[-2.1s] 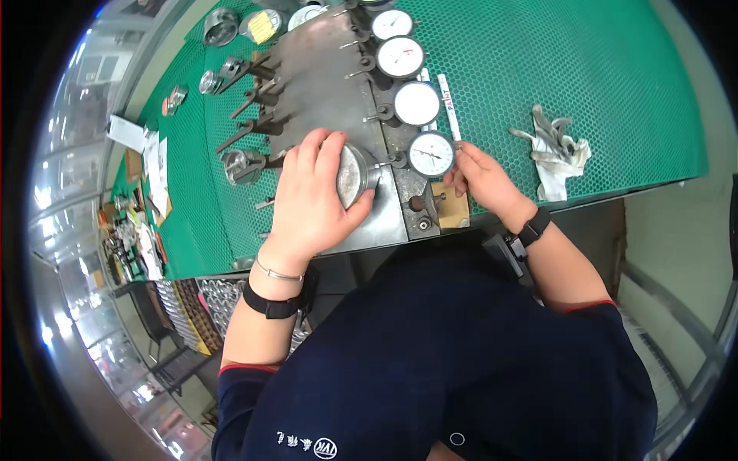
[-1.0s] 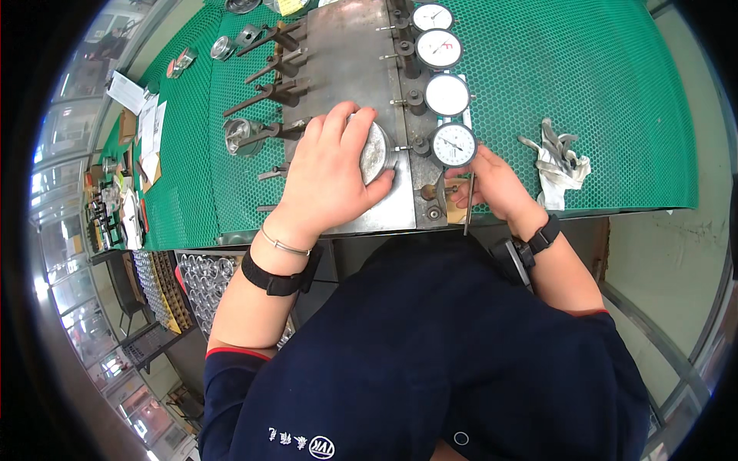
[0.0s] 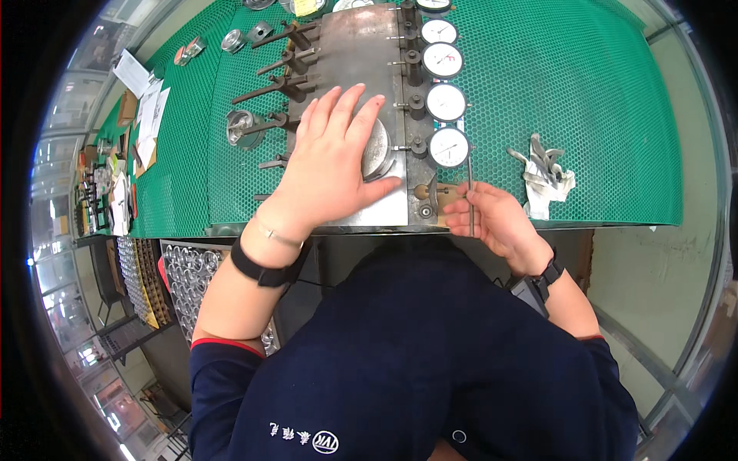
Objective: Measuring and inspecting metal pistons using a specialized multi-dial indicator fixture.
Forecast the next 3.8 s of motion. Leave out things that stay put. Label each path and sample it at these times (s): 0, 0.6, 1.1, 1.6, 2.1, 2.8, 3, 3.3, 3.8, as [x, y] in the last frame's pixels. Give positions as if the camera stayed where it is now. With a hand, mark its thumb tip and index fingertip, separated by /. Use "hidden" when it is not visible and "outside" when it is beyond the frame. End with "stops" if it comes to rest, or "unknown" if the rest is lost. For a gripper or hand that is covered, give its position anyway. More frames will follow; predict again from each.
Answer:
silver metal piston: [371, 150] [371, 150] [371, 150] [361, 171] [356, 159] [346, 162] stops
L-shaped hex key: [470, 194] [447, 131] [253, 200] [305, 203] [294, 210] [282, 224] [283, 214] [279, 210] [273, 180]
left hand: [381, 172]/[379, 108] [239, 319]/[243, 270] [254, 205]/[266, 201] [277, 161]/[292, 156] [275, 167]/[289, 169] [255, 173]/[273, 184] [254, 179]/[282, 172] [246, 182]/[271, 172] [273, 181]/[287, 168]
right hand: [471, 192]/[458, 192] [440, 180]/[426, 167] [341, 153]/[346, 102] [394, 194]/[334, 132] [395, 176]/[334, 116] [279, 150]/[291, 133] [292, 151]/[300, 134] [302, 160]/[299, 142] [307, 160]/[301, 147]

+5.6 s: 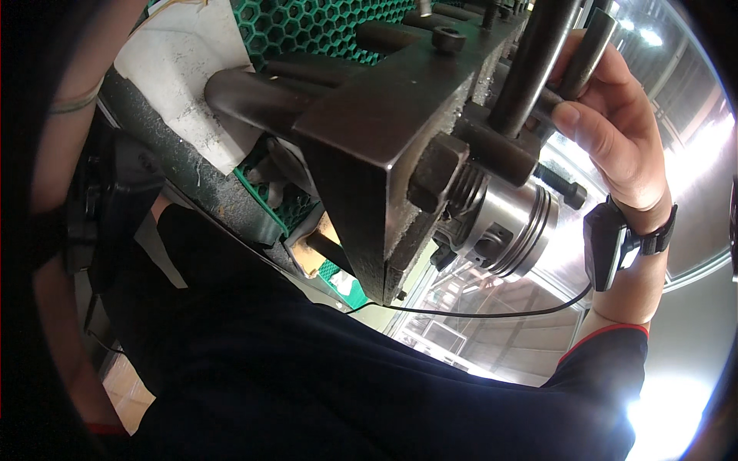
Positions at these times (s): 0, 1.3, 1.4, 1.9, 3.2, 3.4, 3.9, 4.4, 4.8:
right hand: [572, 125]/[548, 35] [557, 126]/[526, 60] [558, 126]/[527, 59] [543, 132]/[520, 63] [485, 271]/[546, 171] [490, 269]/[549, 170] [498, 263]/[552, 170] [479, 256]/[543, 160] [466, 248]/[542, 162]

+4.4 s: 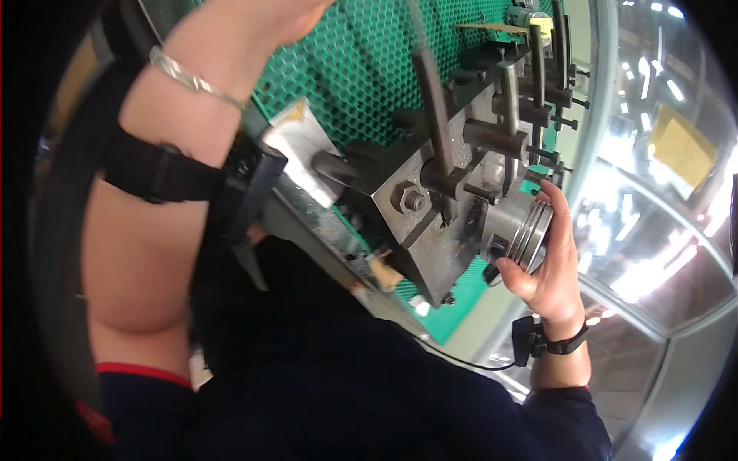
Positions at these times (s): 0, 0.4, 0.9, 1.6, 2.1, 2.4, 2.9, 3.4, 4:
silver metal piston: [515, 230] [516, 228] [517, 227] [522, 229] [527, 313] [485, 330] [476, 323] [465, 332] [466, 322]
L-shaped hex key: hidden [372, 115] [358, 97] [420, 55] [414, 71] stops
dirty white glove used as a rag: hidden hidden hidden hidden hidden hidden [510, 239] [498, 156] [445, 242]
left hand: outside [454, 63]/[426, 80] [440, 67]/[411, 83] [358, 74]/[364, 58] [358, 261]/[379, 229] [372, 190]/[371, 172] [523, 238]/[542, 221] [492, 167]/[485, 154] [407, 284]/[408, 271]
right hand: [503, 264]/[549, 181] [494, 258]/[544, 183] [495, 257]/[543, 181] [499, 260]/[548, 188] [510, 335]/[546, 285] [475, 348]/[503, 310] [467, 337]/[493, 309] [457, 345]/[481, 319] [457, 334]/[483, 308]

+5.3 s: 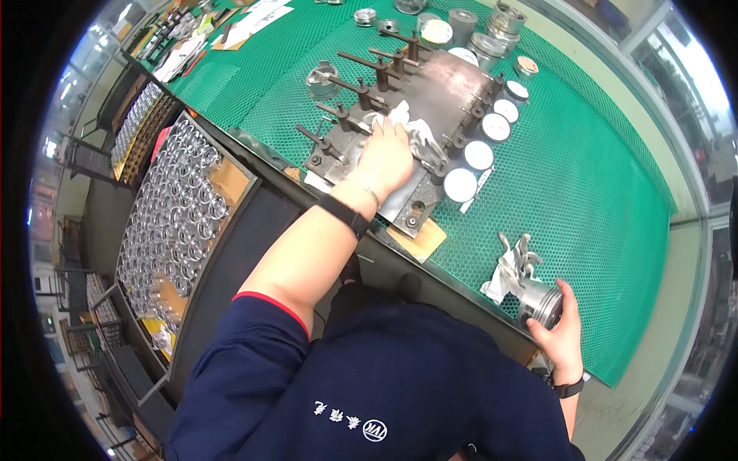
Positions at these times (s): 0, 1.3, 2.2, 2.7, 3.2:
silver metal piston: [540, 304] [423, 137] [409, 122] [403, 122] [403, 122]
L-shaped hex key: [314, 132] [314, 132] [325, 119] [356, 108] [358, 109]
left hand: [396, 146]/[393, 131] [348, 231]/[357, 206] [328, 120]/[339, 125] [352, 107]/[366, 113] [354, 105]/[368, 110]
right hand: [531, 324]/[562, 282] [424, 168]/[451, 107] [418, 149]/[426, 97] [368, 82]/[377, 78] [363, 93]/[372, 94]

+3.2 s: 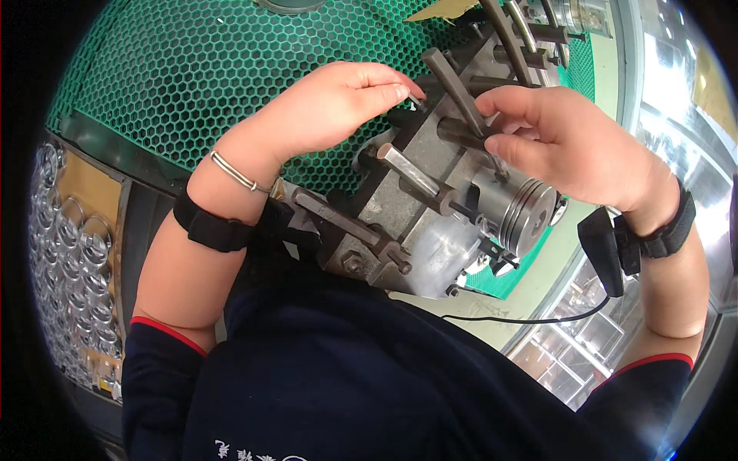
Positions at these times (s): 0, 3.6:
left hand: [405, 85]/[417, 93] [334, 7]/[350, 17]
right hand: [496, 149]/[483, 120] [527, 141]/[511, 100]

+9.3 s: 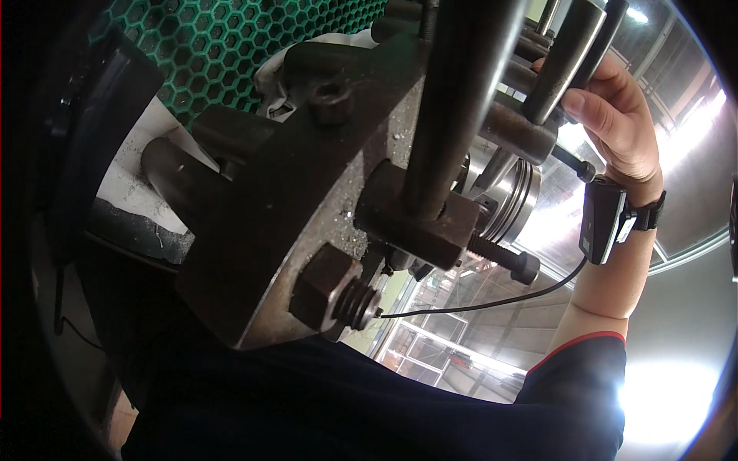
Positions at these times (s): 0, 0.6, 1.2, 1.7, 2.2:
right hand: [565, 100]/[542, 63] [558, 101]/[534, 59] [559, 277]/[544, 236] [413, 332]/[402, 314] [397, 335]/[387, 317]

